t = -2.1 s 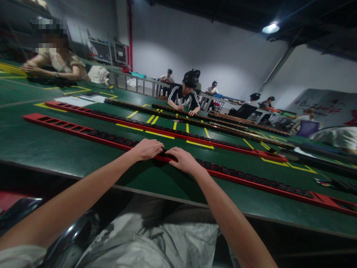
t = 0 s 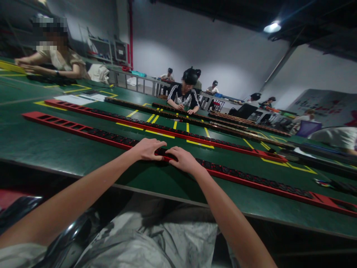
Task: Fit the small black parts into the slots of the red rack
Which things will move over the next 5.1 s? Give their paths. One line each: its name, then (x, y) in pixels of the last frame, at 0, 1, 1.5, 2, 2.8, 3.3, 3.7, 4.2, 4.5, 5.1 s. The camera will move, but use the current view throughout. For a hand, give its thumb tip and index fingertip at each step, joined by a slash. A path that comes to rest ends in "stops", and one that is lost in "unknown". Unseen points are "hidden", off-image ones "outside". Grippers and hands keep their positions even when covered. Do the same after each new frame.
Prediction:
left hand: (164, 158)/(166, 146) (164, 151)/(167, 146) (164, 149)/(166, 146) (164, 153)/(166, 145) (165, 155)/(163, 141) (166, 152)/(169, 132) (163, 146)/(170, 132) (164, 148)/(168, 133) (166, 155)/(168, 143) (165, 156)/(164, 151)

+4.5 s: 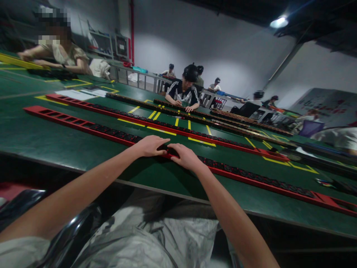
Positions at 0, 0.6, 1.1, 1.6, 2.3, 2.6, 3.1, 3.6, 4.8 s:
left hand: (168, 152)/(170, 140) (167, 153)/(166, 147) stops
right hand: (172, 157)/(166, 147) (171, 157)/(166, 149) (169, 157)/(166, 150) (171, 152)/(167, 149) (169, 163)/(166, 150) (170, 162)/(166, 150) (172, 160)/(167, 151) (173, 157)/(166, 151) (180, 162)/(176, 149)

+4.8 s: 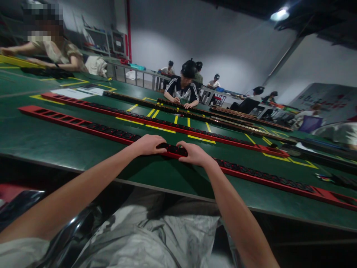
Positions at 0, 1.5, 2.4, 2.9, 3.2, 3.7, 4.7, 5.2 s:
right hand: (180, 160)/(176, 147) (176, 156)/(169, 148) stops

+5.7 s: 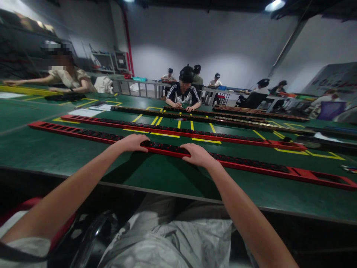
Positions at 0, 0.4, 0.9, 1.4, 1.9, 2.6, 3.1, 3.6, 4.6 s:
long red slotted rack with black parts: (169, 150) (169, 149) (168, 149) (172, 147) (175, 145) stops
left hand: (148, 150)/(150, 141) (149, 149)/(149, 141) (155, 151)/(152, 142) (161, 149)/(153, 143) (174, 149)/(165, 143) (172, 147)/(171, 139) (171, 143)/(171, 140) (169, 140)/(170, 139) (168, 140)/(169, 140)
right hand: (183, 158)/(179, 147) (184, 156)/(180, 147) (182, 156)/(182, 146) (189, 153)/(189, 141) (199, 149)/(200, 140) (179, 143)/(181, 142) stops

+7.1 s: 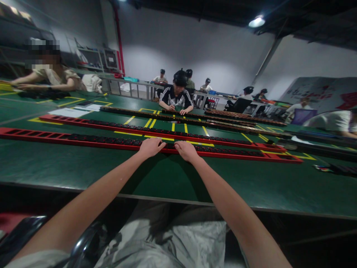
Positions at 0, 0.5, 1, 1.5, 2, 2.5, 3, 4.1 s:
left hand: (166, 143)/(160, 146) (166, 143)/(160, 146) (165, 143)/(160, 145) (164, 143)/(160, 145) (170, 156)/(178, 150) (170, 159)/(180, 155) (171, 159)/(180, 156) (173, 159)/(177, 156)
right hand: (175, 144)/(174, 145) (175, 145)/(174, 145) (172, 149)/(174, 144) (172, 150)/(174, 144) (170, 152)/(172, 139) (170, 156)/(169, 141) (171, 155)/(166, 143) (171, 149)/(169, 135)

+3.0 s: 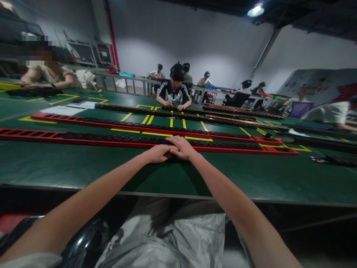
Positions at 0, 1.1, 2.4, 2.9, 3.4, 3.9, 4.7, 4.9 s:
left hand: (170, 155)/(179, 152) (172, 155)/(176, 152) (172, 157)/(183, 151) (176, 162)/(187, 154) (176, 163)/(187, 155) (176, 162)/(187, 154) (172, 157)/(182, 149) (167, 153)/(177, 148)
right hand: (170, 151)/(165, 139) (170, 145)/(167, 131) (179, 136)/(178, 125) (180, 134)/(178, 125) (180, 135)/(178, 126) (174, 140)/(178, 127) (172, 146)/(173, 129) (171, 149)/(171, 130)

